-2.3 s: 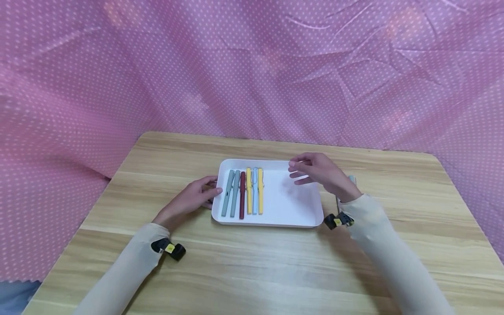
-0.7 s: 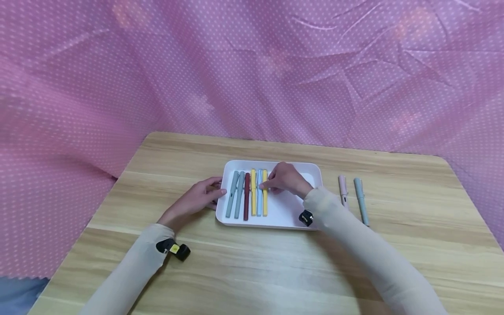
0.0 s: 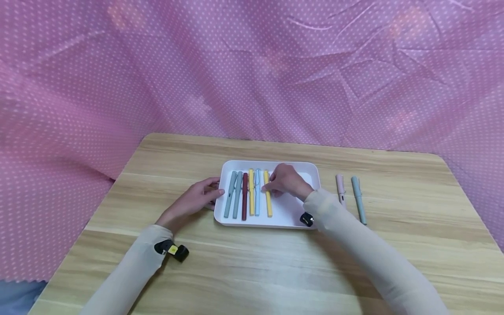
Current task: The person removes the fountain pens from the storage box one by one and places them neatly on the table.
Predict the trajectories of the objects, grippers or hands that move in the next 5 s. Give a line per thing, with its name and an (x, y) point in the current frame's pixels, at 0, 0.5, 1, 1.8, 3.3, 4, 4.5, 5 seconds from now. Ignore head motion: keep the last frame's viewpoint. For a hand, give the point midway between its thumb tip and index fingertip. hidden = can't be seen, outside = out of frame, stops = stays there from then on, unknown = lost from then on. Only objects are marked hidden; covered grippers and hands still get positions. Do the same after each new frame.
yellow fountain pen: (268, 193) (270, 194) (271, 192) (274, 188) (309, 179) (336, 180) (361, 184) (373, 192)
right hand: (263, 188) (263, 188) (265, 187) (268, 184) (303, 174) (331, 172) (355, 176) (367, 187)

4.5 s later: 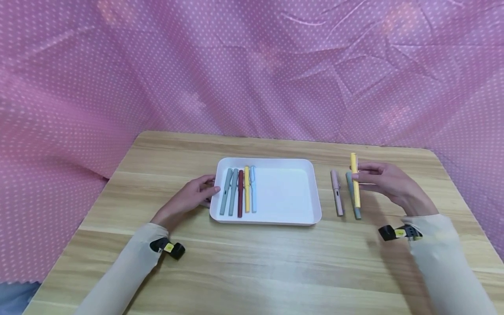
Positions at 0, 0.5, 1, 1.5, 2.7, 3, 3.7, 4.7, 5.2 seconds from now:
yellow fountain pen: (355, 179) (367, 188) (371, 197) (370, 200) (369, 205) (369, 205) (370, 206) (367, 201) (367, 201)
right hand: (350, 172) (362, 183) (363, 190) (363, 193) (362, 198) (362, 199) (364, 197) (371, 190) (364, 177)

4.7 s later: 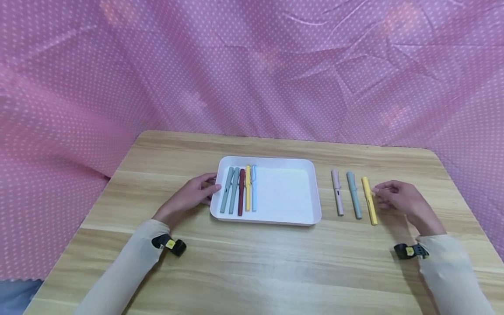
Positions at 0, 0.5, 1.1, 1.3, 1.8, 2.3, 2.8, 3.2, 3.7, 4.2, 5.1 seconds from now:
right hand: (371, 189) (365, 177) (337, 168) (329, 165) (303, 167) (280, 170) (265, 176) (256, 179) (252, 182) (249, 183) (253, 185)

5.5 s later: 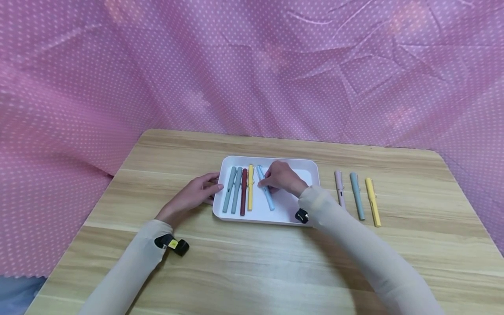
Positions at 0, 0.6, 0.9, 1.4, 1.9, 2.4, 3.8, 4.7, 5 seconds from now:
light blue fountain pen: (265, 187) (266, 188) (265, 186) (263, 182) (267, 179) (271, 177) (326, 179) (380, 186) (388, 192)
right hand: (258, 185) (258, 184) (257, 181) (256, 176) (260, 173) (266, 170) (321, 170) (374, 177) (381, 183)

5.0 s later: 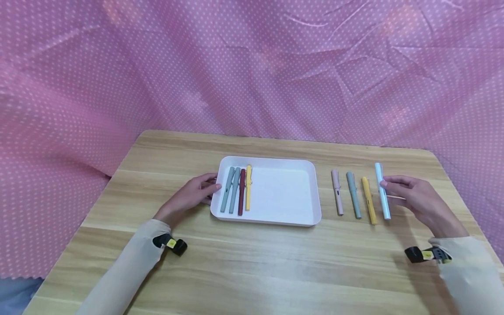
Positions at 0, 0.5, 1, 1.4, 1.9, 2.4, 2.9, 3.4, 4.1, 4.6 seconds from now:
light blue fountain pen: (383, 191) (386, 196) (387, 199) (386, 202) (383, 204) (381, 205) (383, 205) (384, 206) (382, 202) (382, 202)
right hand: (376, 182) (377, 189) (381, 193) (378, 196) (379, 196) (377, 198) (379, 198) (379, 198) (384, 190) (362, 178)

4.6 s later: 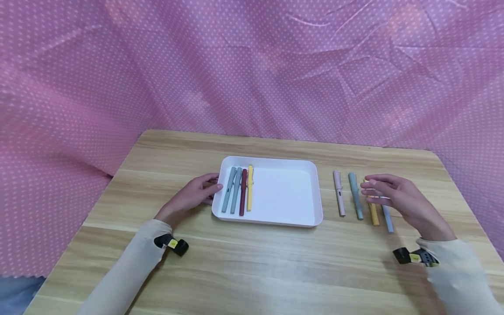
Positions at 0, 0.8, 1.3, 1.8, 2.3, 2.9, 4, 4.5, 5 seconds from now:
right hand: (364, 179) (317, 170) (294, 166) (271, 163) (253, 173) (249, 181) (251, 182) (250, 185) (249, 186)

